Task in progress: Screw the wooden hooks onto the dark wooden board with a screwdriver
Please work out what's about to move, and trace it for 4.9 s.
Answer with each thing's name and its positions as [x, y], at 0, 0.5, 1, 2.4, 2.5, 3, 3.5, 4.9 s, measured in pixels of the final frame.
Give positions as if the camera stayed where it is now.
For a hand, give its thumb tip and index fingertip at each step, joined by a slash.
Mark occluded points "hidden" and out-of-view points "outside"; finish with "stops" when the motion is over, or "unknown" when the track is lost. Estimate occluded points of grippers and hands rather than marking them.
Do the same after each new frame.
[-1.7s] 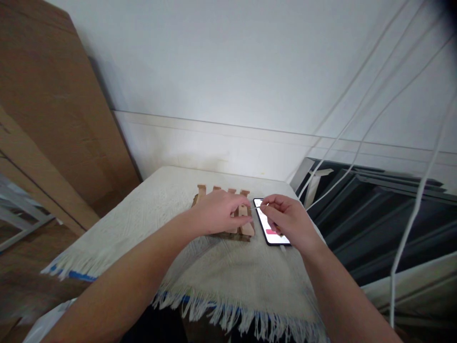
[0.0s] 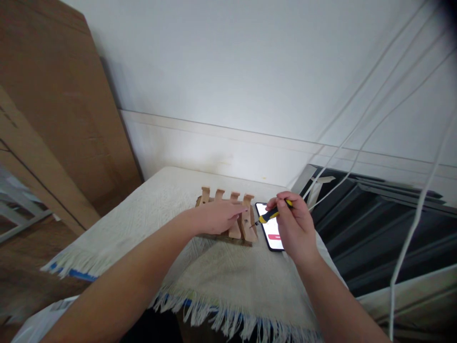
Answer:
yellow and black screwdriver: [272, 213] [272, 208] [269, 207] [262, 212] [262, 211] [261, 206] [261, 206] [262, 201]
left hand: [240, 216]/[252, 215] [241, 223]/[252, 223] [240, 225]/[250, 228] [241, 224]/[252, 224] [241, 224]/[251, 224] [241, 225]/[252, 219] [240, 225]/[252, 222] [240, 227]/[251, 223]
right hand: [279, 205]/[279, 199] [275, 201]/[280, 189] [269, 202]/[274, 192] [261, 213]/[259, 205] [261, 212]/[260, 202] [267, 207]/[266, 188] [271, 210]/[267, 191] [260, 204]/[254, 200]

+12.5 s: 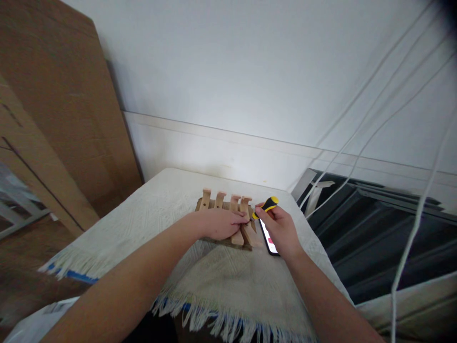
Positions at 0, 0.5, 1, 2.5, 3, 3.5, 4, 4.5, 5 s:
yellow and black screwdriver: [266, 207] [263, 207] [260, 205] [261, 204] [261, 204] [263, 205] [266, 208] [263, 206] [256, 201]

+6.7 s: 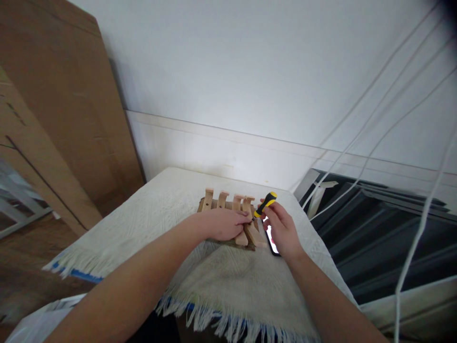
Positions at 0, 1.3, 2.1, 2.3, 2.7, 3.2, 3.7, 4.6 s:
yellow and black screwdriver: [264, 205] [266, 203] [258, 222] [259, 219] [262, 217] [262, 217] [262, 217] [266, 206]
dark wooden board: [228, 242] [228, 242] [220, 231] [219, 229] [220, 233] [224, 234] [231, 239] [232, 240]
light wooden hook: [208, 202] [208, 202] [207, 198] [207, 197] [207, 196] [207, 199] [201, 211] [200, 211]
light wooden hook: [222, 202] [222, 202] [209, 227] [208, 226] [207, 230] [222, 198] stops
light wooden hook: [239, 220] [239, 220] [229, 229] [228, 227] [228, 229] [226, 236] [228, 237] [228, 239]
light wooden hook: [251, 224] hidden [243, 231] stops
right hand: [264, 208]/[261, 205] [261, 209]/[264, 206] [256, 211]/[253, 219] [258, 210]/[255, 218] [260, 207]/[258, 216] [260, 207]/[259, 217] [260, 207]/[259, 218] [268, 204]/[262, 203]

